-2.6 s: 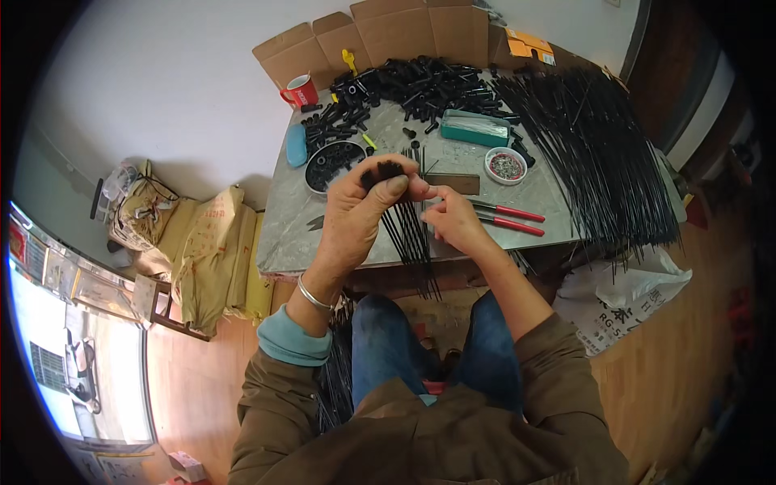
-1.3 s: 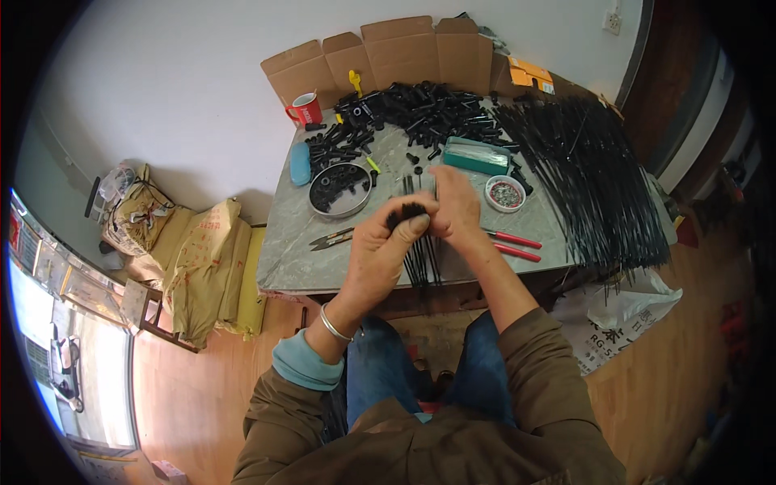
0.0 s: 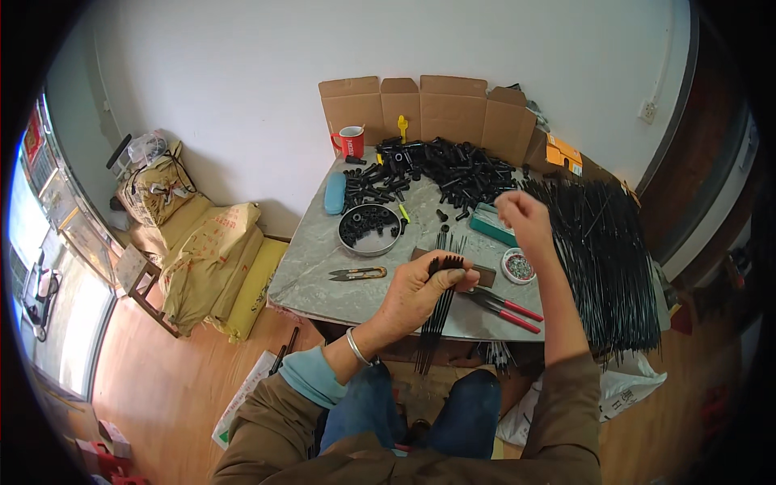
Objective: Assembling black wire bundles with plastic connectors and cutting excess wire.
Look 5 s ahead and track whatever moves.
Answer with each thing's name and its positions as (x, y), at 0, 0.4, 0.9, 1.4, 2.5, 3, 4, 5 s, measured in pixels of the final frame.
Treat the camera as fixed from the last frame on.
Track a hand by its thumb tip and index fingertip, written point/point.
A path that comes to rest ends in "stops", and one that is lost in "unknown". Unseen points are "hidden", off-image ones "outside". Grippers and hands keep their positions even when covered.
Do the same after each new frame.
bundle of black hinged ribs: (436, 309) (439, 317) (440, 320) (440, 320) (445, 320) (439, 318) (442, 320) (445, 296)
left hand: (456, 271)/(466, 265) (465, 273)/(473, 267) (467, 274)/(474, 269) (468, 276)/(477, 272) (475, 284)/(484, 274) (465, 285)/(473, 267) (475, 297)/(472, 273) (448, 274)/(451, 266)
right hand: (503, 205)/(498, 207) (486, 264)/(481, 256) (489, 268)/(483, 260) (493, 271)/(493, 265) (484, 270)/(487, 261) (472, 267)/(478, 261) (456, 272)/(479, 261) (347, 354)/(360, 330)

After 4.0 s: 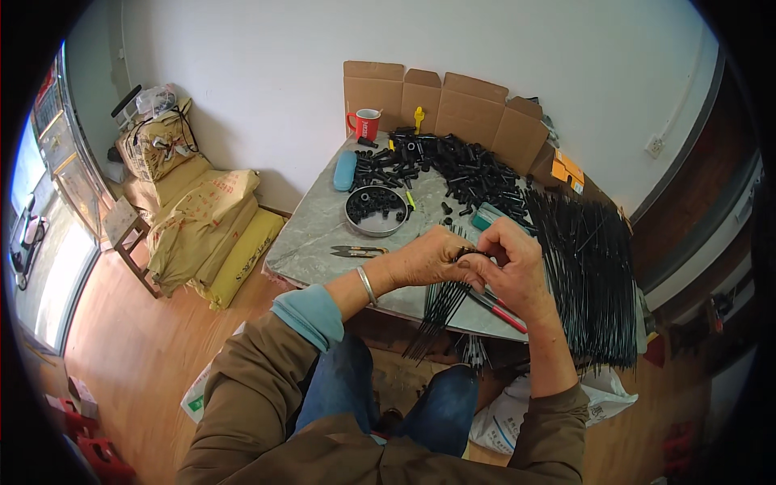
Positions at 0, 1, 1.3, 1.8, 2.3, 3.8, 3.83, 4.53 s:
bundle of black hinged ribs: (444, 303) (446, 282) (442, 270) (447, 277) (443, 272) (460, 296) (458, 295) (449, 318)
left hand: (476, 286)/(475, 263) (452, 261)/(456, 254) (451, 257)/(458, 256) (453, 250)/(455, 253) (432, 242)/(437, 242) (441, 332)/(453, 284) (442, 330)/(453, 280) (435, 348)/(443, 294)
right hand: (465, 259)/(487, 251) (352, 324)/(368, 302) (393, 291)/(406, 247) (413, 348)/(419, 333) (466, 308)/(475, 300) (484, 264)/(481, 252) (483, 265)/(480, 252) (447, 236)/(448, 231)

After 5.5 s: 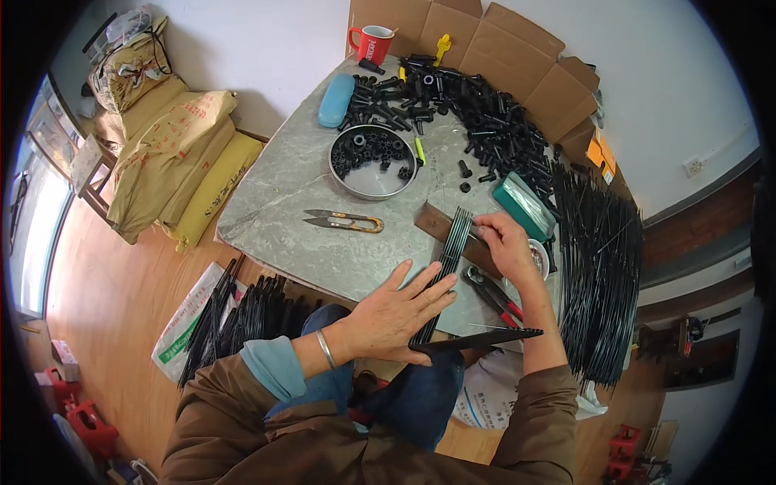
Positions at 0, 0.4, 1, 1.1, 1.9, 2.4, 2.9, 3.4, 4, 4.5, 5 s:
thin silver wire: (495, 327) (500, 319) (509, 307) (508, 304) hidden hidden hidden hidden (530, 326) hidden hidden
right hand: (487, 228)/(481, 221) (486, 233)/(481, 227) (485, 233)/(481, 224) (487, 232)/(482, 223) (487, 229)/(485, 223) (485, 227)/(486, 223) (485, 218)/(482, 212) (507, 204)/(505, 201) (538, 196)/(539, 196) (489, 234)/(483, 231) (483, 230)/(477, 228)

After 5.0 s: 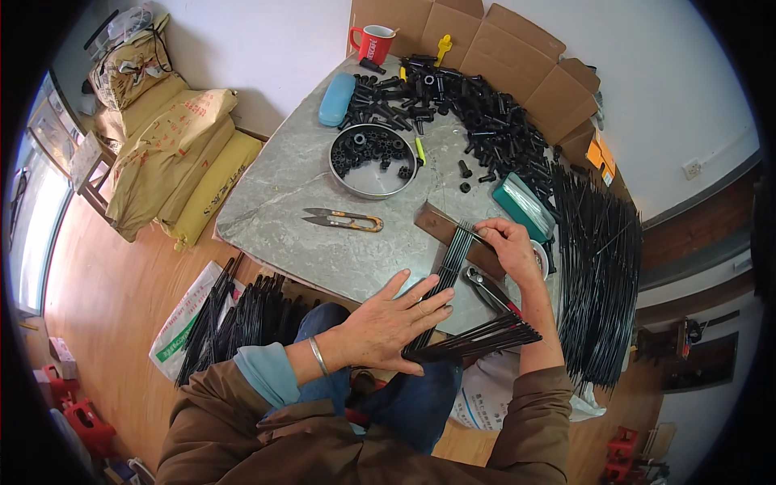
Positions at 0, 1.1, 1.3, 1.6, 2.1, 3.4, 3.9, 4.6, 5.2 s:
bundle of black hinged ribs: hidden hidden (430, 322) hidden hidden hidden hidden hidden (375, 264)
thin silver wire: (472, 228) (471, 227) (470, 227) (468, 226) (465, 223) (459, 219) (458, 220) hidden hidden
right hand: (482, 231)/(476, 229) (483, 230)/(480, 227) (483, 229)/(479, 224) (483, 226)/(479, 221) (482, 224)/(479, 220) (479, 220)/(475, 217) (488, 230)/(484, 226) (495, 245)/(495, 236) (394, 388)/(366, 368)

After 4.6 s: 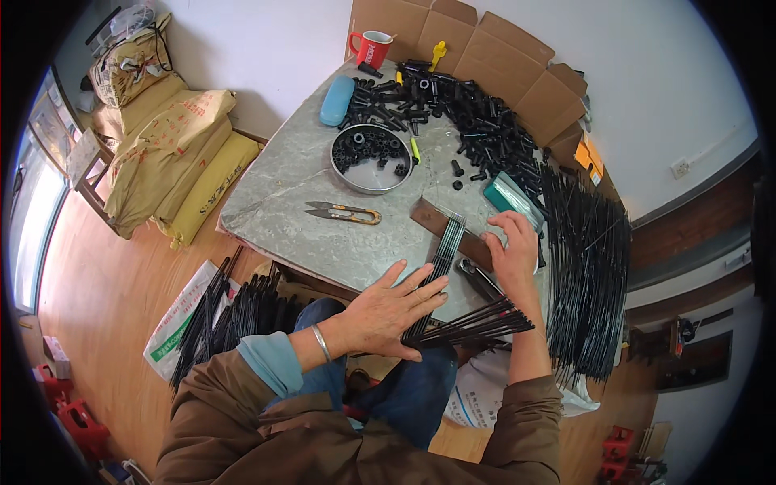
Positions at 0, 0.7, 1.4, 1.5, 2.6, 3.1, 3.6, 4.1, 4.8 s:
bundle of black hinged ribs: hidden (388, 233) (381, 412) (375, 406) (386, 358) (426, 412) (407, 417) (402, 407) (422, 395)
thin silver wire: hidden hidden hidden hidden (400, 346) (416, 360) (431, 373) (443, 371) (446, 359)
thin silver wire: hidden hidden hidden hidden (404, 342) (419, 354) (434, 365) (445, 365) (449, 354)
right hand: (486, 240)/(486, 231) (396, 367)/(369, 348) (394, 424)/(384, 417) (397, 424)/(385, 416) (344, 419)/(346, 414) (571, 434)/(518, 376) (461, 377)/(460, 373) (401, 399)/(395, 379) (435, 370)/(423, 361)

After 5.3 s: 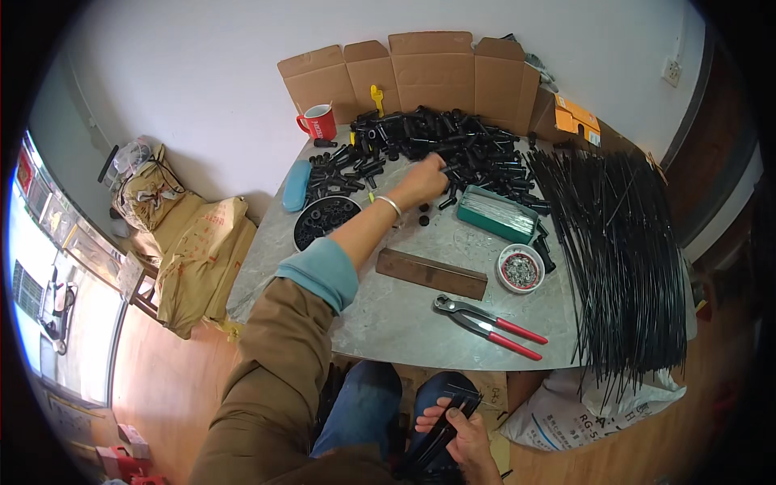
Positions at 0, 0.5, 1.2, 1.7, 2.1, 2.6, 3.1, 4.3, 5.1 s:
bundle of black hinged ribs: (439, 436) (429, 451) (383, 458) (387, 457) stops
thin silver wire: (463, 394) (443, 402) (408, 413) (412, 409) (414, 409) (418, 408) (420, 408) (418, 406) (406, 406)
thin silver wire: (466, 389) (445, 396) (410, 407) (412, 403) (414, 402) (419, 402) (419, 401) (419, 400) (409, 402)
black plastic connector: hidden (439, 188) (368, 384) (368, 371) (368, 369) (372, 369) (374, 374) (364, 394) (361, 399)
left hand: (443, 177)/(440, 170) (437, 198)/(433, 190) (382, 392)/(392, 386) (383, 384)/(388, 376) (387, 383)/(389, 375) (389, 382)/(391, 375) (395, 388)/(394, 382) (385, 408)/(388, 397) (378, 411)/(384, 401)
right hand: (452, 409)/(440, 401) (446, 421)/(432, 412) (390, 423)/(382, 421) (394, 423)/(386, 417) (397, 422)/(390, 418) (400, 420)/(393, 418) (401, 420)/(394, 416) (387, 425)/(383, 421) (392, 428)/(381, 430)

